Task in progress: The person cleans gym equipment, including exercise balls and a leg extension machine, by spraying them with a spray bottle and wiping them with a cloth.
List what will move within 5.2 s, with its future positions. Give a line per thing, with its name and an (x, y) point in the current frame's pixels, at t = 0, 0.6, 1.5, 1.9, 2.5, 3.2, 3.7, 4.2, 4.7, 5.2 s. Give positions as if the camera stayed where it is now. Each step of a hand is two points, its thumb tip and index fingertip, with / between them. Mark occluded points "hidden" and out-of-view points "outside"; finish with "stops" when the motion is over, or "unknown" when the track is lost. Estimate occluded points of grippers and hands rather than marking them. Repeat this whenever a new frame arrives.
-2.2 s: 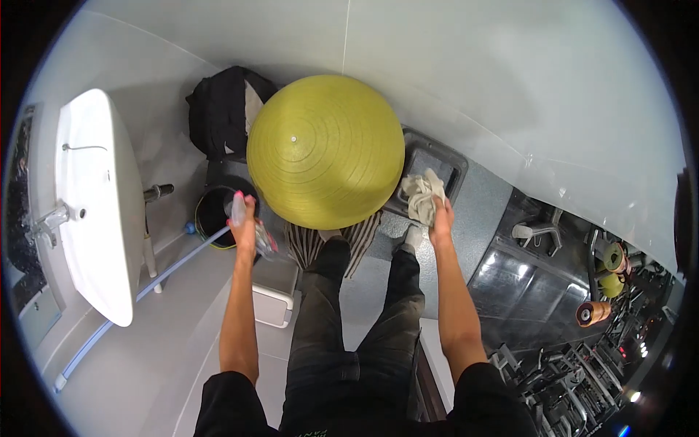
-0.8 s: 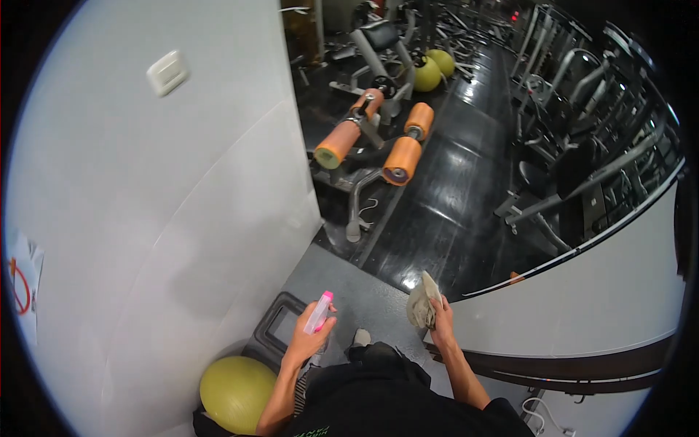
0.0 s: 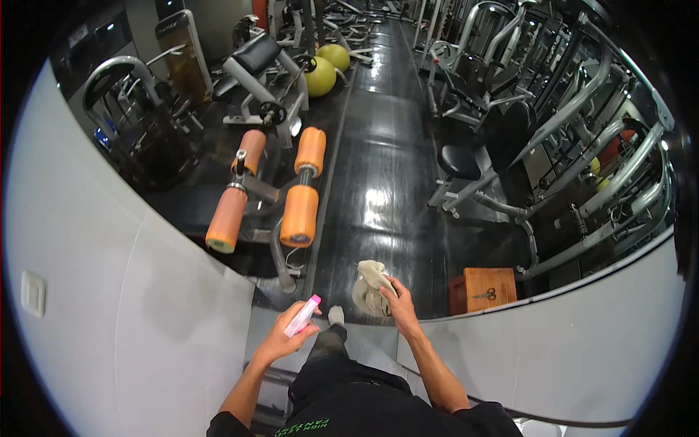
clear spray bottle with pink nozzle: (303, 319) (334, 185) (352, 83) (342, 66) (352, 46) (337, 37) (331, 33) (328, 42) (332, 50) (333, 56)
beige cleaning cloth: (372, 288) (393, 221) (392, 106) (380, 82) (393, 72) (368, 50) (352, 39) (328, 54) (326, 69) (358, 75)
yellow exercise ball: (317, 76) (317, 76) (317, 76) (317, 76) (317, 76) (317, 76) (317, 76) (317, 76) (315, 77) (336, 85)
left hand: (319, 327)/(317, 310) (347, 185)/(342, 171) (360, 81)/(353, 82) (347, 66)/(341, 61) (355, 46)/(353, 44) (339, 36)/(337, 35) (332, 32)/(331, 32) (330, 41)/(328, 42) (333, 50)/(331, 51) (336, 55)/(334, 56)
right hand: (380, 288)/(379, 278) (402, 219)/(405, 213) (398, 104)/(398, 101) (386, 80)/(386, 80) (397, 70)/(398, 71) (370, 48)/(370, 49) (355, 37)/(354, 39) (326, 52)/(325, 52) (327, 69)/(322, 66) (358, 74)/(359, 75)

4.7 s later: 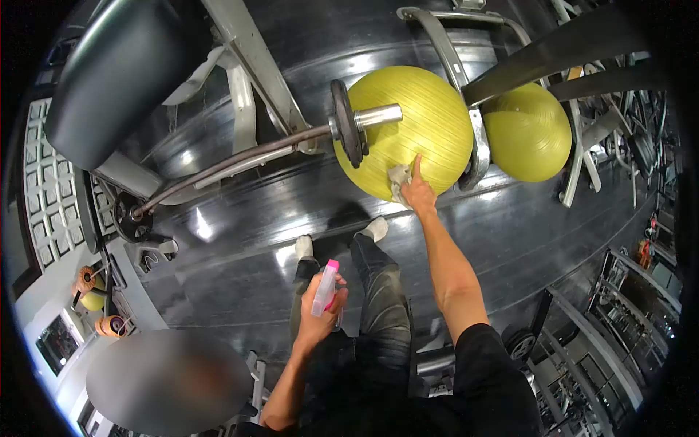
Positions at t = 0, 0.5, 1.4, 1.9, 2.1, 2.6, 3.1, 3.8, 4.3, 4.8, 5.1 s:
clear spray bottle with pink nozzle: (327, 293) (281, 311) (361, 315) (363, 302) (351, 297) (352, 309) (360, 319) (391, 303) (356, 292) (367, 296) (369, 298)
beige cleaning cloth: (400, 182) (408, 278) (373, 337) (361, 346) (350, 342) (344, 338) (357, 342) (375, 343) (402, 349) (411, 320) (414, 322)
yellow exercise ball: (403, 133) (401, 202) (392, 290) (386, 300) (379, 297) (375, 297) (390, 305) (407, 314) (416, 334) stops
left hand: (347, 289)/(341, 279) (297, 315)/(296, 302) (364, 323)/(370, 317) (368, 306)/(374, 297) (358, 302)/(362, 296) (355, 314)/(355, 312) (365, 321)/(363, 320) (401, 310)/(399, 304) (370, 294)/(364, 287) (382, 297)/(380, 289) (386, 300)/(386, 288)
right hand: (403, 184)/(422, 155) (404, 280)/(416, 275) (380, 332)/(396, 329) (357, 345)/(369, 340) (345, 340)/(356, 335) (331, 337)/(347, 330) (355, 339)/(372, 337) (385, 338)/(395, 339) (407, 352)/(413, 349) (385, 332)/(391, 325) (400, 333)/(415, 331)

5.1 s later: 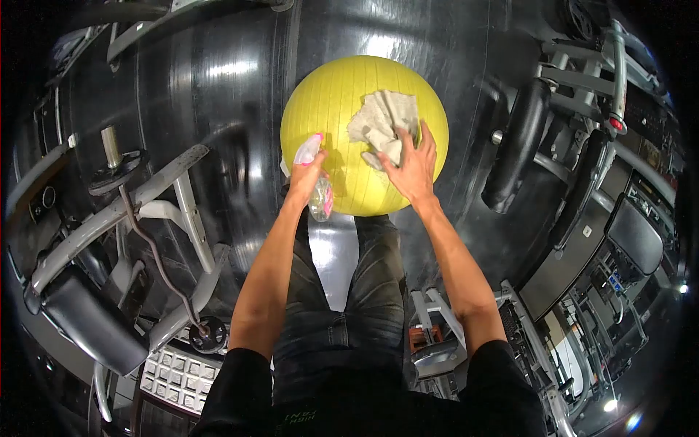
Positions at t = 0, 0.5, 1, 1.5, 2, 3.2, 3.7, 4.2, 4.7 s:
clear spray bottle with pink nozzle: (313, 173) (316, 173) (333, 165) (326, 158) (331, 154) (330, 142) (302, 123) (308, 136) (335, 112)
beige cleaning cloth: (383, 122) (385, 116) (420, 102) (414, 114) (392, 111) (392, 114) (429, 93) (413, 111) (397, 119)
yellow exercise ball: (365, 135) (365, 135) (382, 138) (382, 137) (383, 136) (372, 123) (355, 117) (357, 121) (361, 120)
left hand: (325, 151)/(319, 141) (331, 159)/(328, 154) (349, 162)/(330, 143) (346, 158)/(317, 137) (351, 155)/(321, 134) (352, 149)/(331, 127) (323, 130)/(289, 101) (328, 144)/(297, 113) (361, 119)/(334, 98)
right hand: (390, 153)/(401, 129) (395, 139)/(388, 120) (413, 132)/(421, 107) (405, 136)/(409, 113) (397, 144)/(392, 119) (383, 143)/(390, 119) (416, 107)/(427, 92) (399, 121)/(409, 107) (396, 145)/(402, 129)

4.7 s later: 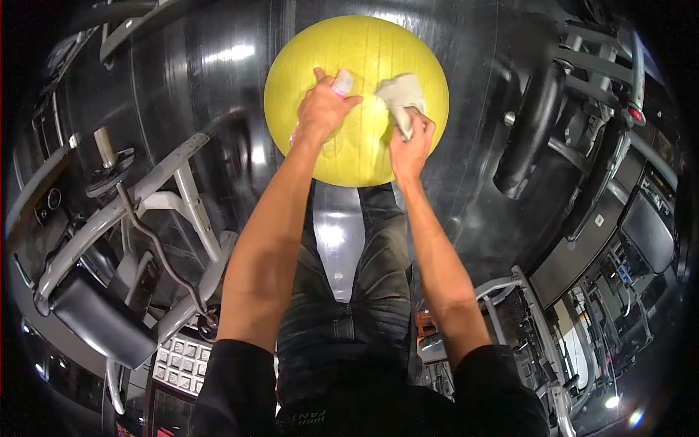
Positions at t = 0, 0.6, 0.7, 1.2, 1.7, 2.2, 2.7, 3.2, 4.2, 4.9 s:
clear spray bottle with pink nozzle: (332, 94) (326, 108) (322, 110) (313, 159) (288, 155) (299, 152) (298, 149) (297, 134) (294, 92) (291, 112)
beige cleaning cloth: (401, 99) (401, 113) (371, 127) (390, 127) (350, 138) (346, 117) (333, 114) (336, 93) (390, 59) (354, 102)
yellow exercise ball: (356, 102) (358, 107) (357, 108) (351, 125) (344, 141) (337, 141) (336, 138) (333, 130) (331, 107) (337, 122)
left hand: (361, 100)/(331, 78) (354, 115)/(315, 87) (351, 115)/(306, 89) (335, 163)/(312, 136) (300, 144)/(285, 138) (324, 151)/(301, 134) (323, 148)/(301, 129) (320, 136)/(293, 115) (315, 94)/(294, 83) (314, 115)/(290, 101)
right hand: (399, 128)/(406, 110) (389, 140)/(398, 123) (375, 154)/(378, 134) (395, 155)/(391, 137) (350, 168)/(350, 153) (354, 145)/(349, 131) (357, 142)/(347, 126) (355, 112)/(351, 94) (389, 84)/(393, 70) (362, 133)/(359, 118)

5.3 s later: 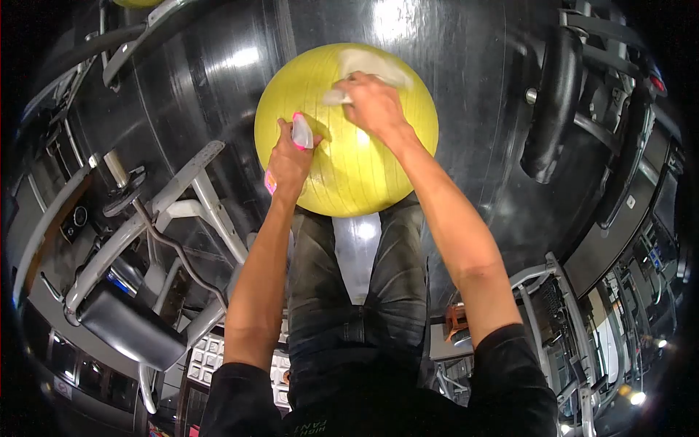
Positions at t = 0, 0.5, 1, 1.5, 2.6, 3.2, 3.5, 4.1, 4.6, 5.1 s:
clear spray bottle with pink nozzle: (296, 140) (269, 147) (295, 144) (304, 106) (279, 201) (292, 176) (290, 181) (309, 179) stops
beige cleaning cloth: (369, 72) (385, 117) (415, 90) (461, 112) (464, 151) (405, 122) (389, 145) (413, 107) (422, 74) (357, 76)
yellow exercise ball: (346, 130) (345, 131) (358, 133) (392, 118) (365, 129) (351, 127) (346, 134) (354, 128) (353, 125) (348, 121)
left hand: (322, 137)/(287, 118) (291, 138)/(264, 125) (319, 139)/(286, 122) (327, 102)/(310, 91) (289, 175)/(280, 160) (309, 164)/(282, 144) (304, 166)/(279, 149) (331, 173)/(300, 157) (331, 175)/(301, 160) (328, 176)/(298, 162)
right hand: (357, 97)/(349, 79) (392, 148)/(384, 128) (407, 122)/(410, 103) (458, 148)/(462, 128) (454, 145)/(466, 137) (428, 150)/(418, 124) (392, 180)/(375, 159) (416, 117)/(429, 100) (401, 85)/(411, 70) (360, 89)/(354, 67)

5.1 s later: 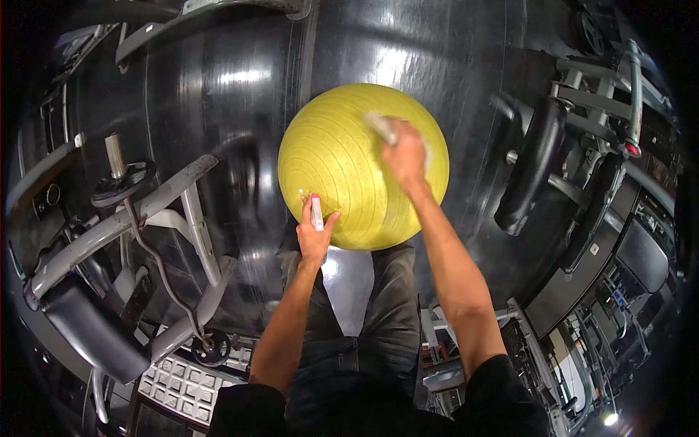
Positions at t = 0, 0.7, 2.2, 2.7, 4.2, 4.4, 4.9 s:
clear spray bottle with pink nozzle: (317, 217) (310, 217) (315, 191) (309, 181) (312, 177) (297, 189) (228, 329)
beige cleaning cloth: (387, 129) (339, 174) (399, 136) (409, 155) (496, 180) (500, 186) (554, 203)
yellow exercise ball: (364, 166) (360, 163) (365, 157) (367, 153) (409, 158) (405, 163) (394, 239)
left hand: (337, 215)/(309, 196) (331, 215)/(308, 198) (337, 188)/(310, 172) (330, 170)/(303, 154) (323, 137)/(324, 148) (306, 147)/(307, 154) (224, 319)/(225, 292)
right hand: (386, 141)/(386, 121) (344, 182)/(337, 166) (393, 161)/(391, 137) (412, 169)/(413, 148) (494, 162)/(482, 160) (496, 165)/(483, 163) (550, 182)/(535, 170)

